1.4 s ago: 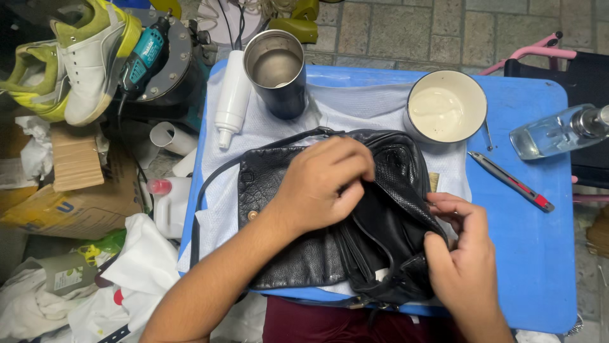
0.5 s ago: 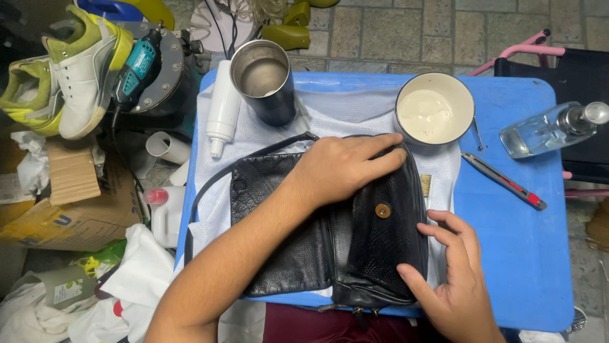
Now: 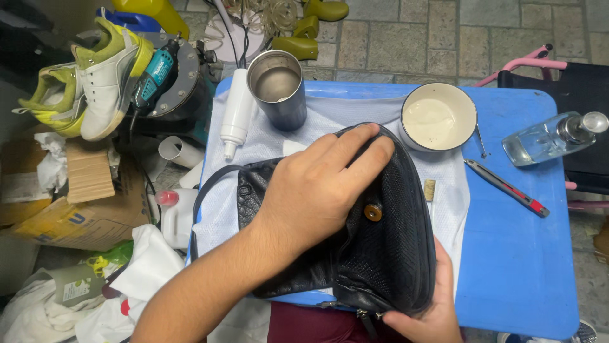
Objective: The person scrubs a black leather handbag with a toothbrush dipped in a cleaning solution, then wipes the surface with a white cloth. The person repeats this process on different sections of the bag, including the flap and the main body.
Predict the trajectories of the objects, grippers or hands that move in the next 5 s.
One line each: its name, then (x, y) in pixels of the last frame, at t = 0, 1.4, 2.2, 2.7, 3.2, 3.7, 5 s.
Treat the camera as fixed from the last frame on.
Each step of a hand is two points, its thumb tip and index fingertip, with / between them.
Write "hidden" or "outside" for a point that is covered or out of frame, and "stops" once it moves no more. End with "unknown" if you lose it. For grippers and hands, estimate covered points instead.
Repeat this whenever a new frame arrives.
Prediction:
black leather handbag: (347, 233) (330, 242) (364, 242) (339, 243) (346, 236) (340, 238) (335, 234)
white toothbrush: (431, 217) (431, 217) (431, 217) (431, 217) (431, 217) (431, 217) (501, 214)
left hand: (363, 172)/(386, 139) (267, 180)/(292, 157) (222, 242)/(249, 205) (318, 239)/(316, 204) (299, 195)/(301, 183) (292, 185)/(289, 166) (296, 189)/(297, 174)
right hand: (387, 312)/(428, 237) outside/(386, 332) (485, 215)/(474, 220) (437, 226)/(429, 210) (379, 243)/(374, 203) (484, 190)/(486, 179) (565, 175)/(546, 174)

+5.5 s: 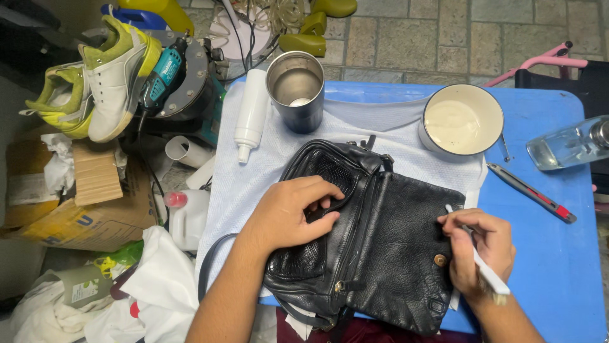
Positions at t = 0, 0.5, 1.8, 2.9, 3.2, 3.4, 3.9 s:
white toothbrush: (478, 257) (506, 136) (386, 207) (367, 198) (361, 214) (370, 216) hidden
left hand: (332, 219)/(335, 200) (329, 205)/(327, 196) (323, 197)/(317, 190) (322, 191)/(319, 182) (310, 184)/(312, 172) (319, 208)/(319, 179) (319, 197)/(323, 181)
right hand: (451, 223)/(464, 211) (502, 157)/(513, 125) (400, 230)/(382, 203) (384, 214)/(375, 198) (371, 226)/(361, 208) (386, 233)/(377, 209) (342, 227)/(332, 204)

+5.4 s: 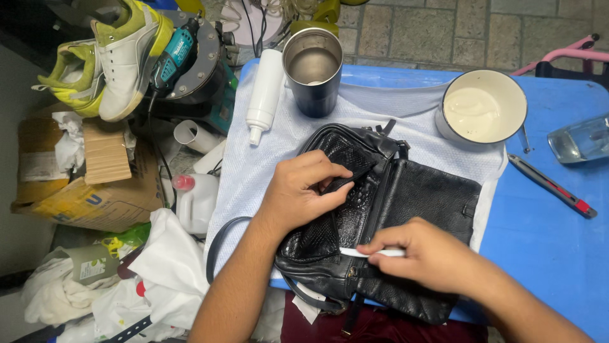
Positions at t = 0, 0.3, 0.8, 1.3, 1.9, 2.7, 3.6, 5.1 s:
white toothbrush: (381, 252) (369, 241) (368, 247) (512, 159) (511, 137) (405, 184) hidden (376, 254)
right hand: (379, 262)/(364, 251) (362, 250)/(349, 243) (360, 253)/(348, 247) (525, 180)/(523, 160) (518, 146)/(518, 130) (428, 211)/(414, 188) (372, 200)/(360, 177) (381, 261)/(363, 251)

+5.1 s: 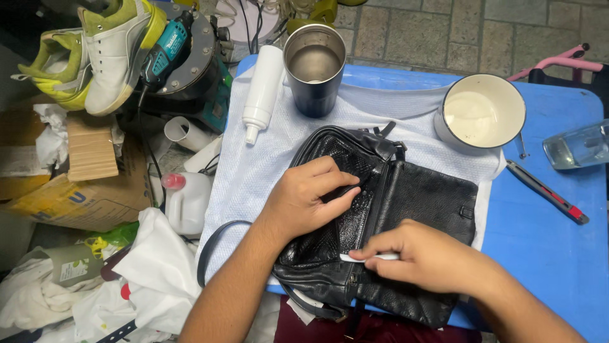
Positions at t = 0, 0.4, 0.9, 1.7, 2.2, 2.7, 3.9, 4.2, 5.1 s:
white toothbrush: (376, 256) (377, 262) (385, 246) (384, 228) (389, 182) hidden (369, 234) (355, 257) (377, 197)
right hand: (381, 263)/(362, 253) (378, 269)/(359, 254) (401, 253)/(389, 240) (400, 246)/(385, 230) (400, 204)/(388, 180) (364, 197)/(366, 189) (378, 245)/(359, 240) (369, 261)/(356, 261) (386, 218)/(376, 203)

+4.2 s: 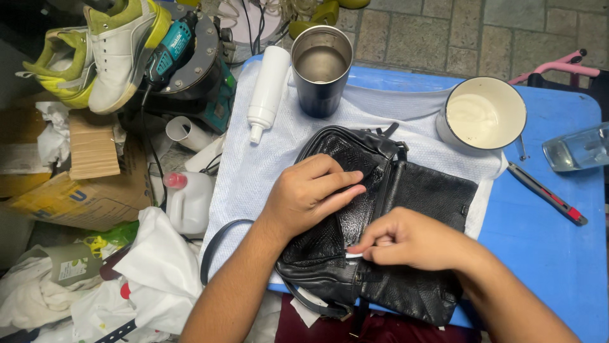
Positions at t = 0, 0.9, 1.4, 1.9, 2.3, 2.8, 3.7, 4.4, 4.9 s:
white toothbrush: (358, 255) (380, 195) (410, 191) (390, 184) (378, 222) (388, 220) (405, 216) (402, 191) (387, 225)
right hand: (372, 259)/(359, 259) (390, 216)/(379, 201) (424, 212)/(422, 193) (397, 201)/(391, 189) (382, 226)/(371, 213) (352, 232)/(348, 225) (415, 225)/(403, 213) (408, 215)/(396, 196) (407, 242)/(395, 230)

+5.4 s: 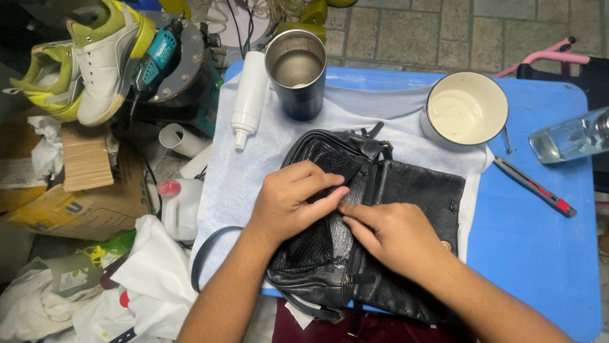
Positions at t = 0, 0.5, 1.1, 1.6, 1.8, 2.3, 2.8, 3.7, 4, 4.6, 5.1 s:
white toothbrush: hidden hidden (345, 257) hidden hidden hidden (365, 254) (396, 213) (388, 245) (412, 223) (433, 204)
right hand: (354, 220)/(346, 205) (345, 230)/(341, 221) (349, 261)/(342, 262) (355, 221)/(347, 210) (365, 197)/(359, 177) (346, 208)/(346, 198) (353, 267)/(346, 264) (400, 227)/(387, 215) (403, 240)/(389, 225) (350, 217)/(348, 206) (454, 220)/(438, 202)

